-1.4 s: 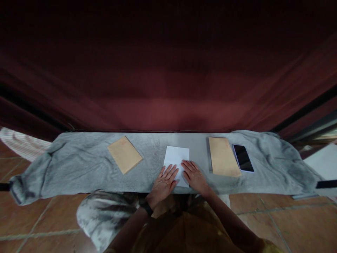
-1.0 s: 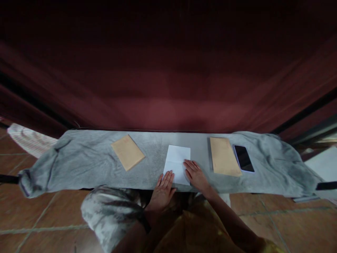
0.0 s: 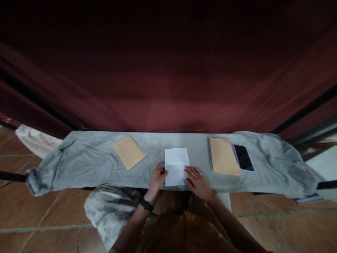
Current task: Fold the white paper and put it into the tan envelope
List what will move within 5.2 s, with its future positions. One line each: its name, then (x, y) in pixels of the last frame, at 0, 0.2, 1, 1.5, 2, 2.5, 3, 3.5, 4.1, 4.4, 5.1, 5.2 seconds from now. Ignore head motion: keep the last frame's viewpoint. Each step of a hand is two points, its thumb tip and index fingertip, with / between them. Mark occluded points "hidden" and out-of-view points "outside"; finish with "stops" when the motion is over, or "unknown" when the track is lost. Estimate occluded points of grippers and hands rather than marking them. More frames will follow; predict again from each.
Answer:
white paper: (177, 166) (177, 166) (176, 162) (177, 159) stops
left hand: (167, 172)/(163, 164) (167, 172)/(163, 164) (164, 174)/(167, 167) (166, 167)/(166, 169) (167, 165)/(165, 167) (167, 165)/(164, 166) (166, 165)/(163, 164) (184, 172)/(182, 162) (175, 172)/(174, 161) (174, 170)/(170, 160) (177, 160)/(171, 152) (176, 161)/(169, 153)
right hand: (187, 181)/(184, 171) (191, 178)/(184, 171) (192, 172)/(185, 168) (189, 166)/(188, 167) (188, 163)/(188, 157) (188, 163)/(189, 156) (188, 163)/(188, 158) (188, 163)/(188, 158) (178, 173)/(177, 164) (183, 173)/(184, 161) stops

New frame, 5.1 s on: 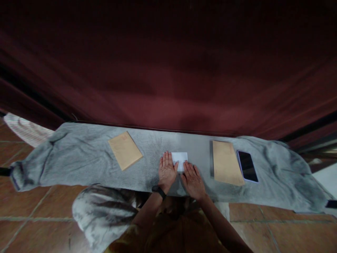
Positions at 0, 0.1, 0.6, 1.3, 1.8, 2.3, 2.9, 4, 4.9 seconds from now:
left hand: (176, 163)/(170, 154) (174, 163)/(168, 154) (171, 165)/(168, 154) (175, 164)/(170, 154) (171, 166)/(166, 156) (174, 175)/(175, 164) (179, 184)/(181, 171) (177, 173)/(180, 168) (173, 167)/(170, 172)
right hand: (183, 176)/(183, 164) (183, 176)/(183, 165) (175, 167)/(174, 158) (179, 169)/(178, 159) (184, 179)/(185, 167) (184, 179)/(185, 167) (181, 183)/(181, 171) (189, 179)/(187, 169) (188, 173)/(183, 170)

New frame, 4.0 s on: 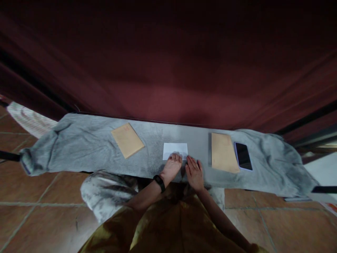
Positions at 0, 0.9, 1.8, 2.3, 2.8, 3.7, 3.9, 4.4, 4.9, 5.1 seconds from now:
white paper: (175, 152) (178, 149) (174, 159) stops
left hand: (177, 161)/(180, 157) (173, 154)/(171, 159) (165, 163)/(164, 156) (178, 166)/(179, 157) (174, 166)/(178, 156) (188, 167)/(189, 159) (189, 165)/(189, 155) (184, 162)/(183, 152) (176, 165)/(172, 154) (172, 165)/(168, 154)
right hand: (188, 167)/(186, 158) (187, 160)/(183, 158) (185, 165)/(187, 157) (186, 164)/(186, 158) (177, 166)/(178, 157) (186, 177)/(182, 172) stops

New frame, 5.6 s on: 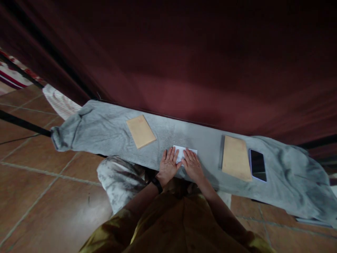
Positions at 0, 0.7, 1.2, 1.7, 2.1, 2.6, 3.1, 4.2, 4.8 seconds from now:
left hand: (181, 162)/(179, 151) (181, 163)/(179, 151) (180, 162)/(179, 150) (195, 167)/(196, 157) (198, 164)/(198, 153) (193, 169)/(198, 160) (192, 177)/(195, 167) (176, 165)/(176, 156) (177, 158)/(175, 157)
right hand: (184, 161)/(184, 152) (187, 167)/(189, 156) (191, 175)/(189, 164) (193, 177)/(189, 169) (193, 177)/(189, 170) (197, 177)/(191, 172) (195, 169)/(193, 159) (193, 176)/(191, 166) (192, 174)/(189, 163)

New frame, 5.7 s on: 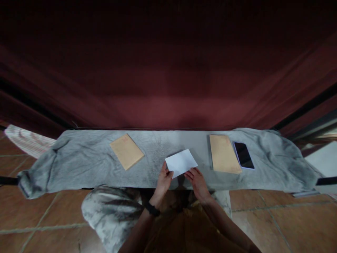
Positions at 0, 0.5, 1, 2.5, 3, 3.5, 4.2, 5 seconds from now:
left hand: (174, 171)/(169, 160) (166, 170)/(167, 160) (181, 173)/(175, 161) (176, 167)/(168, 157) (175, 167)/(167, 157) (175, 167)/(168, 157) (175, 167)/(167, 157) (185, 176)/(181, 164)
right hand: (193, 170)/(188, 165) (181, 179)/(179, 169) (184, 176)/(179, 166) (184, 164)/(184, 154) (183, 164)/(184, 154) (183, 164)/(184, 154) (187, 164)/(187, 154) (186, 178)/(182, 167)

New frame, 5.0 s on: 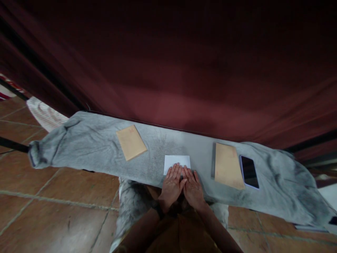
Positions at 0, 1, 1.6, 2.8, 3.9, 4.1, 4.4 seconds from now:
left hand: (184, 179)/(182, 166) (177, 171)/(175, 159) (174, 168)/(171, 158) (177, 173)/(176, 162) (187, 182)/(186, 169) (179, 181)/(178, 168) (143, 162)/(142, 153)
right hand: (185, 182)/(182, 170) (184, 176)/(182, 167) (179, 168)/(178, 159) (190, 170)/(191, 160) (188, 178)/(187, 167) stops

